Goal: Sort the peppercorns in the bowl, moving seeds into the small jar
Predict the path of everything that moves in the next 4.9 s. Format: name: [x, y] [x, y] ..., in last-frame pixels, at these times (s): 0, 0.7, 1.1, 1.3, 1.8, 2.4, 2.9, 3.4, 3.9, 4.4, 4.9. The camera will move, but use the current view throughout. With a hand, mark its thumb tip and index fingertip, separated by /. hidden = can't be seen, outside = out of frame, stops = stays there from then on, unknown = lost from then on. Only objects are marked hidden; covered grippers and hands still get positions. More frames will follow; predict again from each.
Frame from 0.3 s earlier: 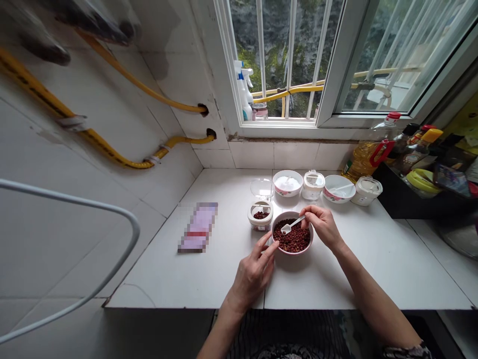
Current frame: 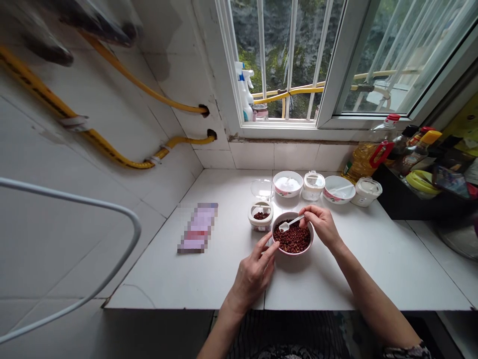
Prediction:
small white plastic spoon: [291, 222] [281, 209] [290, 229] [293, 226] [292, 230] [287, 218] [283, 209] [291, 231] [293, 227] [284, 214] [278, 210]
right hand: [302, 212]/[298, 215] [300, 210]/[291, 209] [300, 219]/[296, 225] [305, 216]/[299, 220] [302, 219]/[298, 223] [298, 210]/[294, 213] [299, 211]/[290, 211] [300, 221]/[294, 227] [304, 216]/[300, 219] [296, 210]/[292, 211] [294, 214]/[284, 213]

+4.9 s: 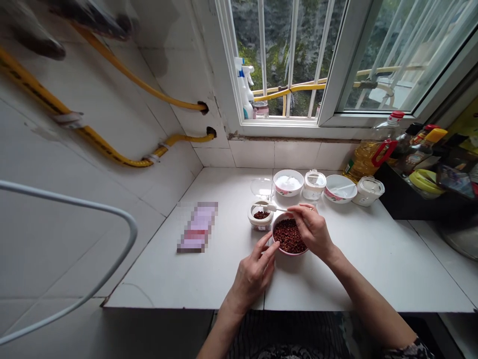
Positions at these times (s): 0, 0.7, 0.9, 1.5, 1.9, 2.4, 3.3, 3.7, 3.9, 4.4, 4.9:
small white plastic spoon: [278, 209] [292, 227] [293, 225] [291, 224] [275, 214] [293, 225] [290, 227] [290, 228] [290, 226] [278, 208] [291, 222]
right hand: [294, 213]/[285, 213] [301, 217]/[297, 222] [303, 215]/[300, 219] [301, 212]/[299, 216] [290, 215]/[282, 215] [302, 216]/[297, 222] [300, 218]/[296, 222] [300, 218]/[296, 222] [299, 215]/[296, 218] [291, 212]/[284, 211] [302, 214]/[297, 219]

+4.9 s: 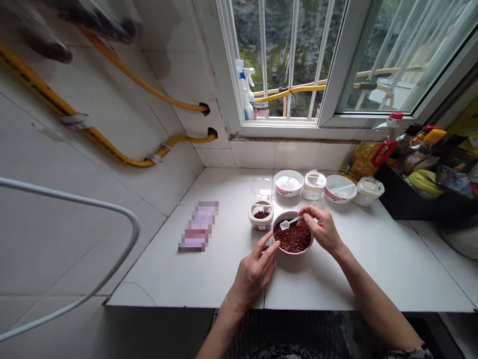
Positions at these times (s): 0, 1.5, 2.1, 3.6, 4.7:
small white plastic spoon: [291, 221] [288, 227] [289, 224] [276, 205] [293, 226]
right hand: [302, 214]/[297, 219] [299, 219]/[295, 223] [300, 215]/[297, 218] [292, 206]/[286, 204] [302, 215]/[299, 220]

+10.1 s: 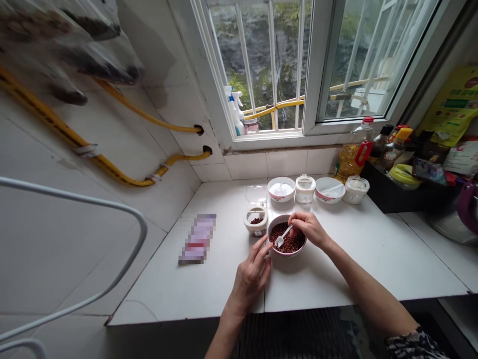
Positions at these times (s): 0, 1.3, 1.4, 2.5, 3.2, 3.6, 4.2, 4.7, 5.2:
small white plastic spoon: [284, 235] [282, 229] [281, 232] [282, 228] [275, 216] [271, 213] [280, 230] stops
right hand: [290, 223]/[288, 226] [291, 220]/[286, 227] [289, 220]/[286, 228] [291, 218]/[288, 223] [287, 207]/[283, 209] [286, 212]/[279, 213] [289, 221]/[286, 224] stops

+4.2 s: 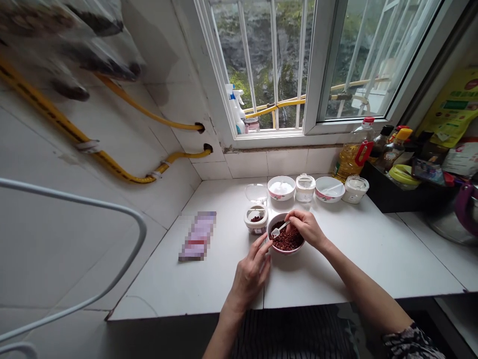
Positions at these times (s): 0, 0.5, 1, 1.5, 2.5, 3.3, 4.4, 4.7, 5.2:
small white plastic spoon: [280, 228] [282, 225] [282, 226] [282, 227] [273, 213] [283, 228] [265, 215] [285, 216] [284, 222]
right hand: [289, 219]/[286, 223] [291, 216]/[288, 219] [291, 216]/[287, 220] [291, 216]/[288, 220] [287, 210]/[280, 212] [292, 216]/[289, 221] [277, 216]/[269, 217] [295, 210]/[289, 213] [293, 214]/[289, 218]

